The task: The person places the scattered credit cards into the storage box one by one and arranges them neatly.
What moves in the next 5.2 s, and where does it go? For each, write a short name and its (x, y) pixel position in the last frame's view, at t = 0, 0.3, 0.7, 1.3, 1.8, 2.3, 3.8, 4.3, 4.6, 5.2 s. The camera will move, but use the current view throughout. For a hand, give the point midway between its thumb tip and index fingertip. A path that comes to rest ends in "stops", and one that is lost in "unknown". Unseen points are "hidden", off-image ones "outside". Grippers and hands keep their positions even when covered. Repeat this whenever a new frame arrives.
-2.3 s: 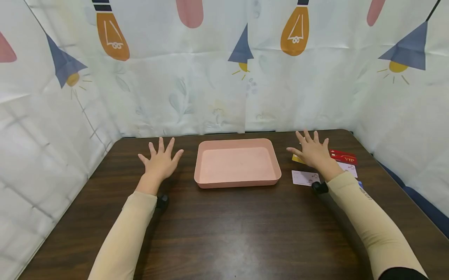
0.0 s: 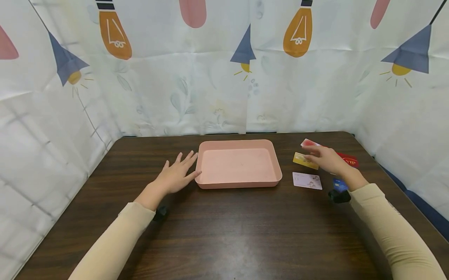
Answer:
right hand: (299, 153) (303, 153) (306, 157) (309, 162) (312, 165) (314, 166) (314, 165) (315, 163) (315, 160) (316, 156)

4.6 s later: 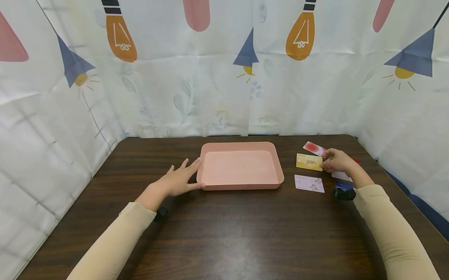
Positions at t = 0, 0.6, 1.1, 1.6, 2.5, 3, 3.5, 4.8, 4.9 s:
yellow card: (309, 162) (310, 160) (303, 154) (291, 152) (266, 154) (254, 154) (245, 154) (226, 157) (224, 157)
right hand: (318, 162) (318, 159) (310, 153) (297, 150) (272, 152) (259, 151) (250, 152) (229, 154) (228, 154)

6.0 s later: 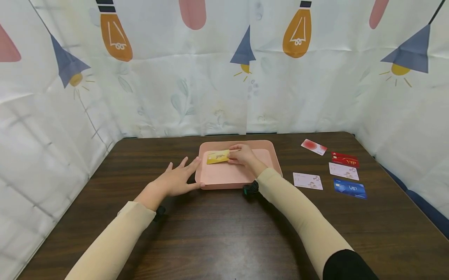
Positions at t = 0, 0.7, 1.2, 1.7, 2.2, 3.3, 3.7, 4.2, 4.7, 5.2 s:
right hand: (220, 152) (218, 156) (218, 155) (218, 156) (217, 157) (221, 153) (225, 153) (240, 154) (256, 158) (275, 162)

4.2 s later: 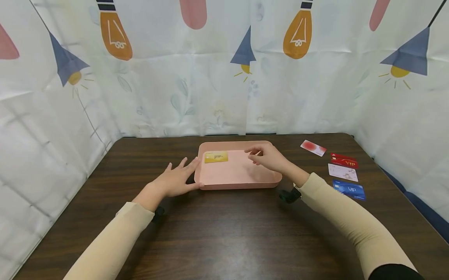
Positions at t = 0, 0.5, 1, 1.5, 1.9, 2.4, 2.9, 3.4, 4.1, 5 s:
right hand: (240, 155) (255, 159) (274, 162) (296, 169) (305, 176) (311, 183) (314, 185) (314, 186) (314, 182) (315, 180)

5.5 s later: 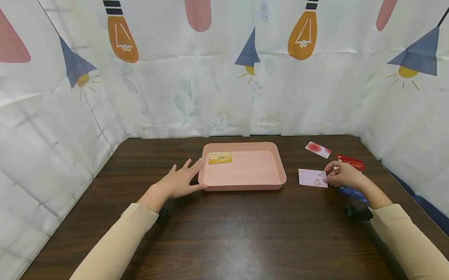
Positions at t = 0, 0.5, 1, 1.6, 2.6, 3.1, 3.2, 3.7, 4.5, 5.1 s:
pale pink patterned card: (313, 178) (317, 174) (317, 165) (299, 160) (267, 160) (249, 160) (247, 161) (239, 161) (228, 165) (222, 169)
right hand: (320, 178) (323, 172) (324, 162) (306, 158) (272, 157) (255, 157) (252, 157) (243, 157) (232, 162) (225, 165)

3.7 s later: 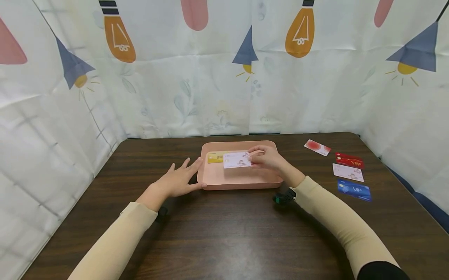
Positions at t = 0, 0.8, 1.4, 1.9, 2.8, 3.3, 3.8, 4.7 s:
pale pink patterned card: (238, 160) (227, 164) (220, 168) stops
right hand: (241, 156) (230, 161) (223, 164) (222, 163) (220, 169) stops

